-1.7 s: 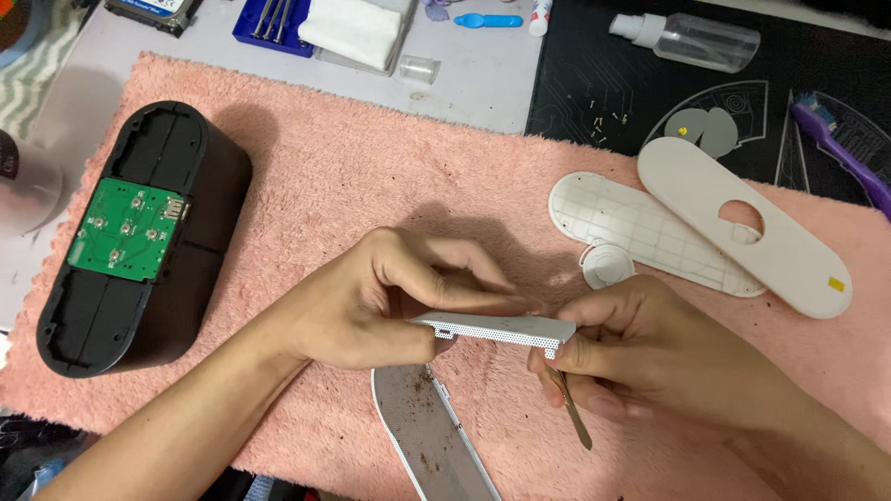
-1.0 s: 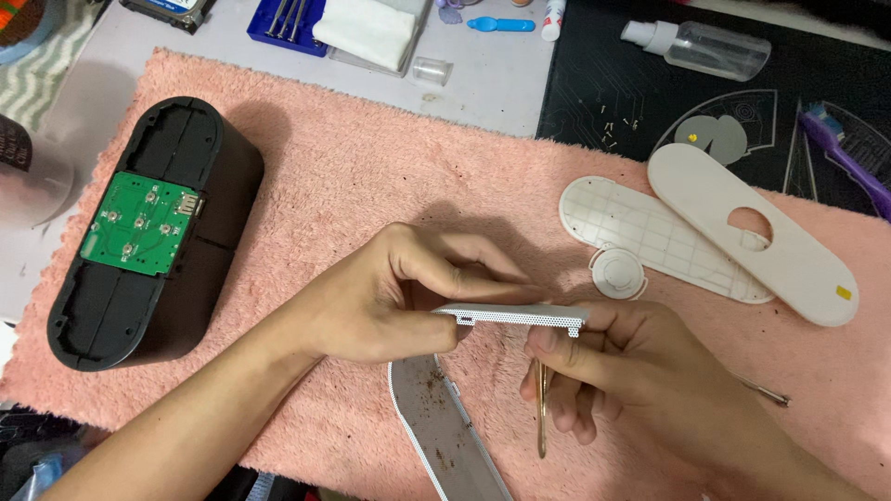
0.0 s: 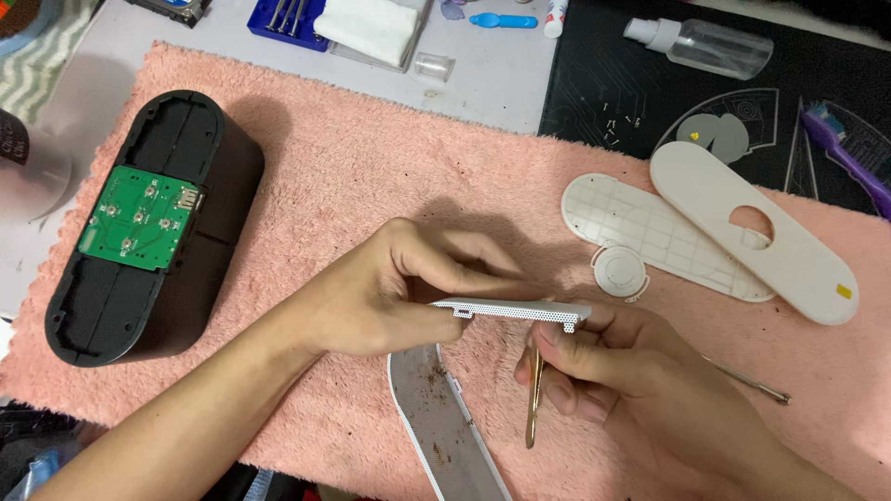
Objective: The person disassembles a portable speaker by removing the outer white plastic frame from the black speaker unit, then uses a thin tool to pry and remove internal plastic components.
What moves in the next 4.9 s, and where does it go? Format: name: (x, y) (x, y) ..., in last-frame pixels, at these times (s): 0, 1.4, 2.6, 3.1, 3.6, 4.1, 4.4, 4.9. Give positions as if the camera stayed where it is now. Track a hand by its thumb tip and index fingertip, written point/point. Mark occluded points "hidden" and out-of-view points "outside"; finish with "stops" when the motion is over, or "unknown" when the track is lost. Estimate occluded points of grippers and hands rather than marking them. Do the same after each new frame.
gold metal tweezers: (535, 385) (535, 396) (548, 404) (537, 406) (562, 405) (571, 393) (560, 411) (514, 390)
left hand: (463, 326)/(540, 295) (465, 317)/(534, 312) (465, 328)/(544, 304) (465, 333)/(539, 303) (461, 331)/(539, 308) (462, 323)/(535, 303) (463, 330)/(542, 298) (462, 324)/(542, 289)
right hand: (535, 336)/(538, 363) (536, 338)/(528, 349) (544, 350)/(539, 390) (536, 346)/(528, 372) (549, 350)/(552, 371) (545, 354)/(561, 396) (553, 385)/(518, 365) (509, 363)/(494, 389)

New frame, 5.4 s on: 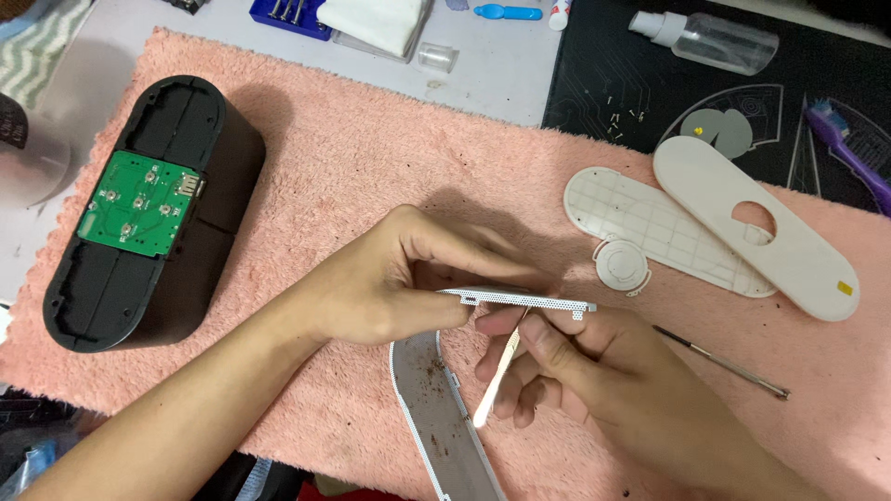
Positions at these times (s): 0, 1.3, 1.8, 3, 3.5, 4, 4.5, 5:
white perforated speaker frame: (425, 376) (435, 371) (438, 362) (473, 314) (478, 320) (474, 302) (480, 303) (496, 306)
gold metal tweezers: (503, 367) (509, 340) (511, 334) (486, 295) (509, 300) (504, 289) (506, 295) (529, 270)
left hand: (474, 311)/(548, 275) (483, 302)/(521, 317) (500, 289)/(519, 310) (491, 222)/(500, 210) (497, 223)/(503, 206) (492, 212)/(492, 202) (488, 221)/(463, 222) (499, 234)/(461, 236)
right hand: (523, 324)/(465, 336) (531, 317)/(501, 327) (531, 308)/(503, 330) (484, 319)/(464, 320) (506, 260)/(498, 327) (511, 254)/(487, 310) (509, 266)/(489, 329) (531, 266)/(504, 314)

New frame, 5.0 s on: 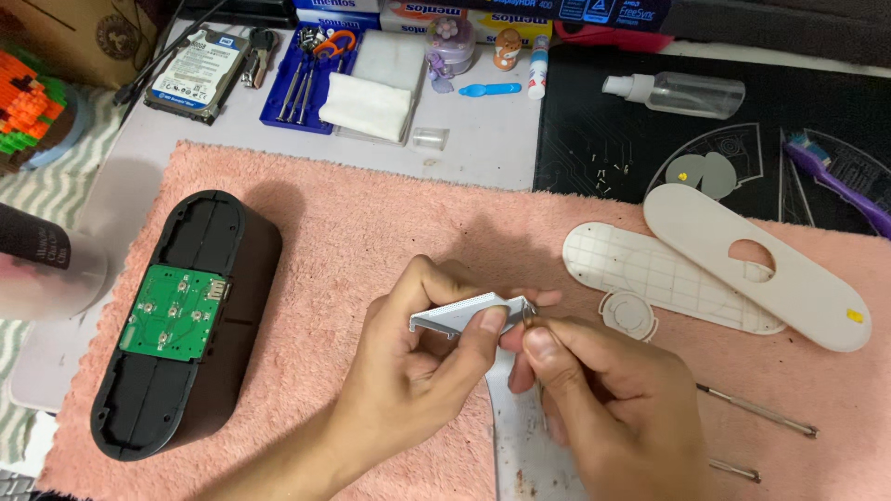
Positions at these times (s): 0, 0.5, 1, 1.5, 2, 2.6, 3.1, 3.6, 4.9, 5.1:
white perforated speaker frame: (507, 387) (519, 373) (525, 381) (498, 358) (479, 348) (508, 379) (503, 382) (506, 394) (473, 412) (471, 412)
gold metal tweezers: (535, 341) (574, 344) (612, 347) (578, 388) (581, 411) (555, 309) (560, 313) (594, 319) (618, 300) (613, 271)
left hand: (502, 317)/(467, 323) (493, 299)/(466, 308) (474, 291)/(467, 276) (443, 271)/(434, 260) (421, 237)/(431, 223) (480, 289)/(483, 257) (510, 334)/(486, 285) (508, 350)/(498, 312) (495, 316)/(452, 358) (496, 317)/(452, 356)
right hand: (536, 340)/(517, 385) (676, 352)/(623, 378) (550, 369)/(554, 334) (534, 386)/(494, 340) (533, 409)/(500, 353) (577, 333)/(545, 293) (609, 301)/(572, 325) (604, 326)/(579, 313) (562, 311)/(556, 299) (573, 272)/(557, 284)

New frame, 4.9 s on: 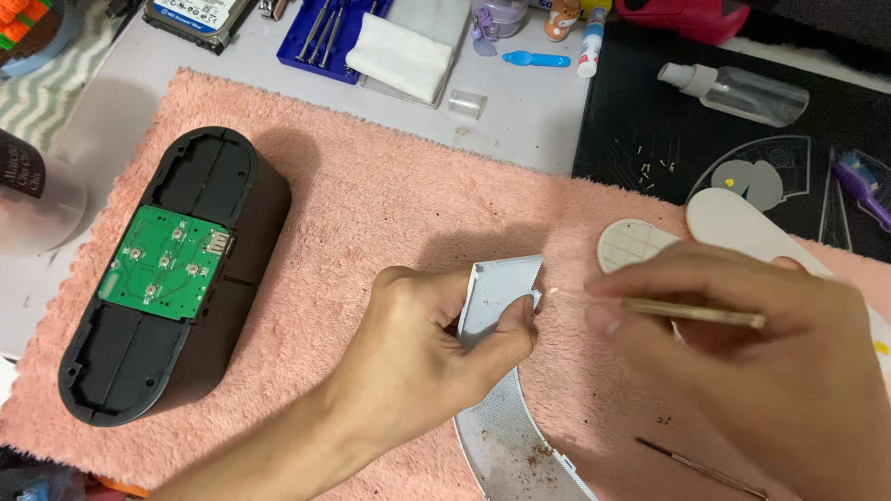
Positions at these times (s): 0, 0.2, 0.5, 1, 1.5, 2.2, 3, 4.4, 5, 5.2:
white perforated speaker frame: (493, 411) (491, 410) (499, 414) (540, 413) (541, 407) (549, 395) (543, 387) (576, 418) (555, 412) (564, 424)
gold metal tweezers: (665, 309) (665, 277) (660, 319) (649, 418) (636, 420) (594, 372) (649, 231) (550, 126) stops
thin silver precision screwdriver: (713, 476) (713, 476) (713, 476) hidden hidden hidden hidden (796, 451) (619, 422) (605, 410)
left hand: (525, 310)/(475, 350) (526, 311)/(476, 348) (531, 315)/(526, 310) (545, 332)/(542, 297) (540, 326)/(546, 290) (552, 333)/(549, 290) (557, 299)/(564, 279) (583, 310)/(579, 290) (537, 329)/(547, 307) (559, 349)/(548, 312)
right hand: (600, 312)/(595, 299) (620, 272)/(597, 283) (618, 330)/(602, 311) (583, 385)/(594, 358) (567, 370)/(592, 345) (559, 378)/(568, 335) (627, 230)/(602, 201) (786, 475)/(794, 443) (601, 441)/(610, 401) (610, 439)/(594, 399)

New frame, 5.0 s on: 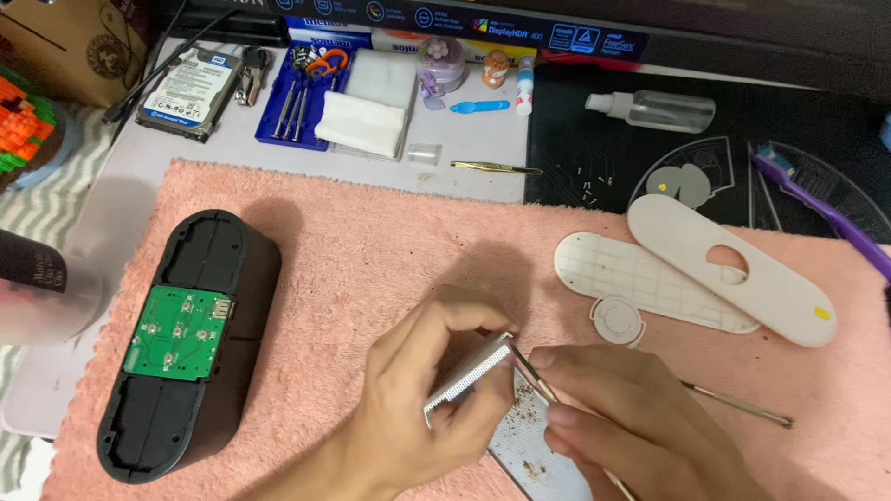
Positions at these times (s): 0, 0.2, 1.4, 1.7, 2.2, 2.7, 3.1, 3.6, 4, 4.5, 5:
thin silver precision screwdriver: (568, 417) (556, 409) (576, 397) (553, 403) (582, 413) (560, 401) (549, 391) (539, 389) (585, 413) (607, 413) (596, 408)
left hand: (495, 349)/(499, 330) (509, 364)/(499, 334) (504, 357)/(496, 337) (497, 364)/(496, 350) (501, 361)/(492, 349) (501, 354)/(493, 348) (501, 352)/(492, 351) (505, 360)/(497, 351) stops
right hand: (559, 437)/(555, 401) (564, 433)/(543, 401) (571, 459)/(546, 393) (557, 443)/(539, 405) (564, 424)/(540, 392) (572, 454)/(539, 402) (556, 438)/(534, 396) (552, 438)/(530, 397) (583, 414)/(534, 392) (567, 383)/(529, 388) (580, 415)/(539, 374)

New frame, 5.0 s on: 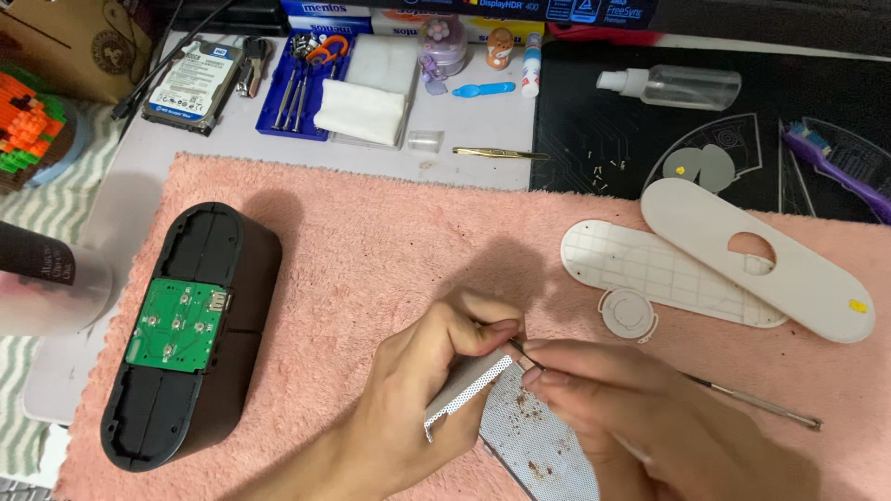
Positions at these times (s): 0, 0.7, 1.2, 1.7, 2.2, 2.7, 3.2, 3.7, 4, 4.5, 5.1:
white perforated speaker frame: (517, 415) (516, 414) (520, 416) (520, 419) (519, 419) (517, 416) (523, 425) (525, 433) (526, 433) (519, 439) (515, 435)
thin silver precision screwdriver: (596, 409) (530, 367) (609, 397) (622, 388) (534, 348) (525, 349) (622, 349) (621, 342) (545, 368) (705, 378) (712, 425)
left hand: (504, 356)/(490, 352) (507, 356)/(495, 347) (504, 358)/(493, 353) (516, 359)/(497, 352) (510, 363)/(492, 359) (513, 357)/(498, 352) (523, 370)/(497, 364) (526, 380)/(517, 367) (531, 374)/(513, 367) (518, 376)/(513, 350) (522, 362)/(511, 340)
right hand: (579, 416)/(535, 372) (551, 424)/(533, 375) (573, 378)/(536, 383) (591, 369)/(546, 376) (577, 377)/(534, 381) (580, 481)/(535, 373) (575, 353)/(551, 364) (646, 322)/(583, 382) (662, 316)/(579, 391) (690, 414)/(702, 417) (680, 429)/(702, 445)

